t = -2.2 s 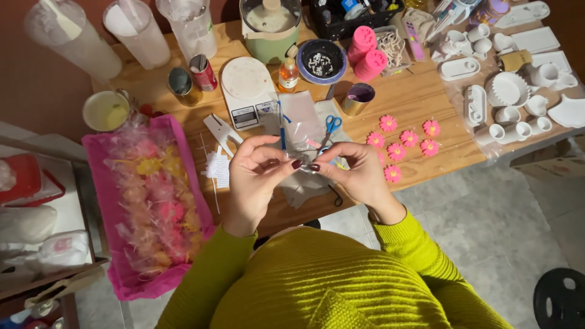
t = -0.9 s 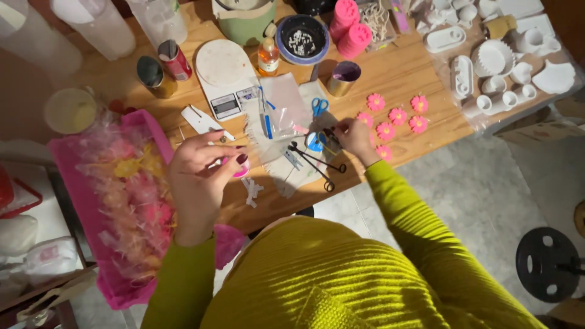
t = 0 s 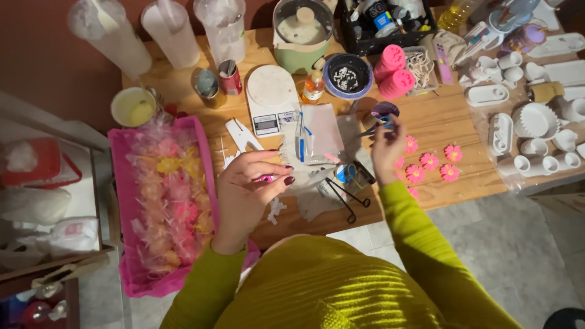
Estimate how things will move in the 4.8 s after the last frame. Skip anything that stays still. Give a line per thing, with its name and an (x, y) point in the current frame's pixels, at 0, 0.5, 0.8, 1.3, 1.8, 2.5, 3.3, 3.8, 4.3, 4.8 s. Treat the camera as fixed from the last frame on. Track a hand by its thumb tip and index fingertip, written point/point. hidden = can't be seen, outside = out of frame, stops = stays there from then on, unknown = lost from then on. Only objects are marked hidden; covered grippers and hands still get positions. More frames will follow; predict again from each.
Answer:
clear cellophane bag: hidden (321, 185) (321, 185) (310, 179) (307, 162) (312, 178) (299, 192) stops
blue-handled scissors: (380, 127) (446, 163) (416, 187) (352, 197) (332, 176) (368, 131) (362, 145) (350, 148) stops
left hand: (289, 178)/(278, 159) (303, 187)/(293, 161) (303, 187)/(293, 161) (303, 180)/(298, 154) (303, 183)/(315, 179) (298, 183)/(303, 181) (263, 201)/(259, 196) (268, 215)/(265, 208) (271, 211)/(273, 202) (272, 212)/(273, 201)
right hand: (380, 125)/(389, 117) (416, 153)/(431, 129) (379, 166)/(389, 145) (330, 185)/(330, 174) (323, 156)/(328, 150) (372, 121)/(375, 119) (371, 158)/(377, 148) (287, 209)/(293, 201) (291, 210)/(295, 208) (283, 203)/(284, 202)

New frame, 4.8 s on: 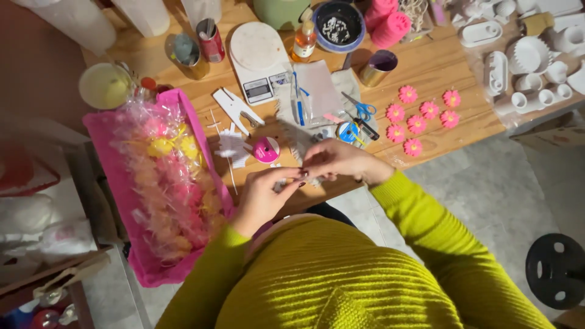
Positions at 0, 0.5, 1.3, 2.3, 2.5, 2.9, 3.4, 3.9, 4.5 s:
small white label sticker: (303, 179) (312, 219) (319, 251) (320, 247) (320, 245) (320, 247) (320, 245) (321, 245) (329, 245)
left hand: (299, 184)/(299, 173) (300, 225)/(303, 215) (311, 249)/(308, 246) (308, 250)/(310, 244) (308, 249)/(310, 244) (308, 248)/(310, 243) (305, 247)/(309, 243) (306, 248)/(311, 245) (321, 254)/(320, 251)
right hand: (307, 175)/(307, 174) (322, 221)/(324, 212) (327, 251)/(331, 242) (327, 252)/(330, 240) (325, 249)/(330, 238) (324, 248)/(332, 239) (323, 250)/(330, 240) (327, 250)/(332, 240) (328, 252)/(341, 242)

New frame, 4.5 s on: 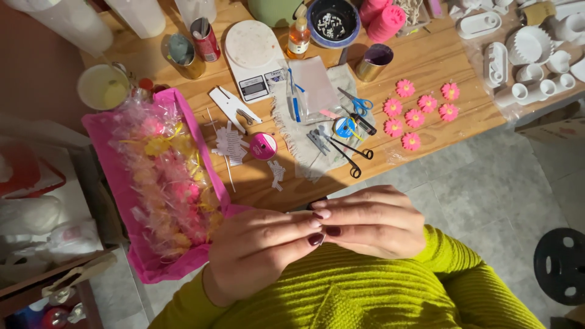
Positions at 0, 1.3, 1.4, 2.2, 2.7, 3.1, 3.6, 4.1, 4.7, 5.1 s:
clear cellophane bag: (309, 155) (309, 155) (309, 155) (309, 155) (309, 155) hidden hidden hidden (329, 152) (332, 159)
small white label sticker: (323, 232) (326, 242) (326, 242) (324, 238) (308, 227) (191, 200) (219, 197) (292, 155) (331, 138) (330, 158)
left hand: (314, 241)/(312, 237) (316, 247)/(313, 238) (317, 247)/(314, 238) (315, 243)/(313, 239) (300, 229)/(295, 212) (185, 213)/(162, 194) (224, 203)/(209, 196) (293, 159)/(289, 143) (319, 174)/(317, 168) (329, 184)/(324, 162)
right hand: (323, 239)/(334, 228) (340, 249)/(335, 238) (339, 249)/(336, 236) (336, 245)/(334, 233) (313, 232)/(320, 221) (284, 177)/(281, 171) (233, 139)/(234, 136) (298, 156)/(298, 153) (339, 134)/(341, 135) (336, 157)/(336, 153)

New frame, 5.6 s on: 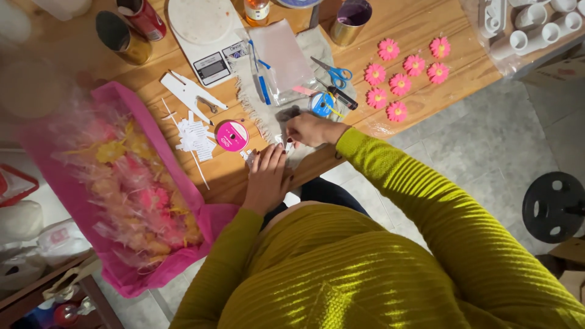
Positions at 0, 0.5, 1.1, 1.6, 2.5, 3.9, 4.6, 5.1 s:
clear cellophane bag: (285, 151) (284, 151) (285, 149) (282, 143) (267, 132) (266, 144) (284, 159) (292, 163)
small white label sticker: (289, 146) (289, 146) (288, 145) (282, 144) (269, 143) hidden hidden hidden
left hand: (291, 178)/(284, 153) (293, 180)/(285, 152) (296, 180)/(286, 152) (296, 180)/(287, 156) (263, 153)/(263, 148) (248, 147)/(230, 99) (267, 151)/(267, 140) (271, 158)/(275, 145)
right hand: (291, 137)/(291, 137) (290, 138)/(292, 140) (290, 140)/(299, 125) (291, 140)/(292, 119) (281, 141)/(276, 132) (298, 143)/(291, 102) (300, 175)/(295, 154) (306, 182)/(312, 161)

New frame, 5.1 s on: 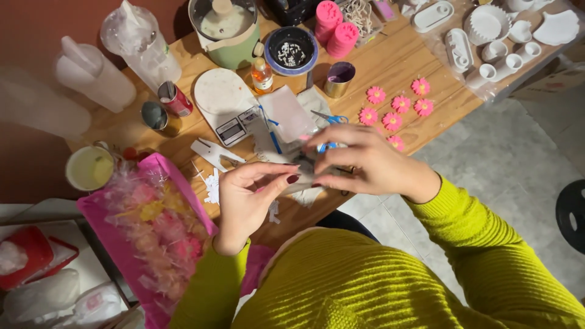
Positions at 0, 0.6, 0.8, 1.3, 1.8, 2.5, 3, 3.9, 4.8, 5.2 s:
clear cellophane bag: (306, 175) (321, 169) (332, 154) (343, 135) (339, 142) (328, 178) (306, 199) (294, 190) (302, 188) (302, 188)
pink flower-shaped candle: (376, 94) (376, 94) (376, 94) (382, 100) (389, 81) (324, 169) (297, 212) (298, 204) (303, 198) (303, 198)
black wick trimmer scissors: (344, 155) (344, 155) (344, 155) (344, 155) (344, 155) (344, 155) (344, 155) (317, 171) (325, 168) (325, 168)
yellow ribbon piece: hidden hidden hidden hidden hidden hidden hidden hidden (339, 157) (334, 193)
left hand: (289, 176)/(291, 165) (306, 185)/(306, 178) (305, 178)/(316, 165) (315, 160)/(323, 149) (318, 155)/(322, 148) (319, 198)/(319, 183) (289, 190)/(289, 184) (282, 197)/(288, 192) (288, 192)/(286, 184) (326, 176)/(326, 176)
right hand: (320, 185)/(321, 168) (331, 176)/(331, 171) (361, 124)/(355, 116) (379, 106)/(392, 100) (395, 85)/(399, 78) (335, 160)/(329, 153) (353, 152)/(331, 111) (329, 184)/(330, 169) (350, 170)/(349, 168) (348, 217)/(348, 215)

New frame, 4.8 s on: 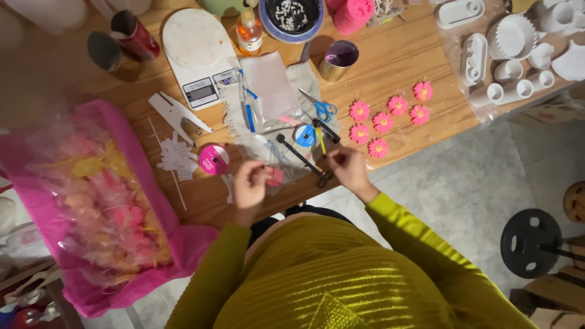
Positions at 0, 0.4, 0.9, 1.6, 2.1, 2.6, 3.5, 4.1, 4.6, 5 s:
clear cellophane bag: (272, 164) (272, 164) (272, 164) (272, 164) (272, 164) (272, 164) (272, 164) (272, 164) (263, 172) (262, 167)
black wick trimmer scissors: (303, 158) (303, 158) (308, 160) (337, 178) (329, 176) (324, 173) (309, 118) stops
yellow ribbon piece: (322, 142) (309, 179) (289, 183) (281, 177) (285, 177) (283, 178) (302, 157) (299, 169) (296, 169) (293, 170)
gray clothespin: (275, 151) (275, 151) (275, 151) (275, 151) (275, 151) (275, 151) (275, 151) (275, 151) (275, 151) (289, 145)
left hand: (259, 170)/(258, 162) (303, 160)/(304, 160) (289, 165)/(296, 160) (285, 166)/(290, 159) (286, 170)/(298, 154) (286, 170)/(299, 151) (302, 133)/(295, 114) (241, 170)/(239, 165) (248, 177)/(247, 180) (254, 169)/(255, 170)
right hand: (330, 158)/(329, 156) (317, 208)/(317, 206) (328, 183)/(332, 168) (357, 196)/(355, 187) (354, 185)/(346, 186) (349, 184)/(344, 180) (330, 142)/(331, 135) (306, 159)/(305, 155) (283, 162)/(286, 157) (299, 159)/(302, 151)

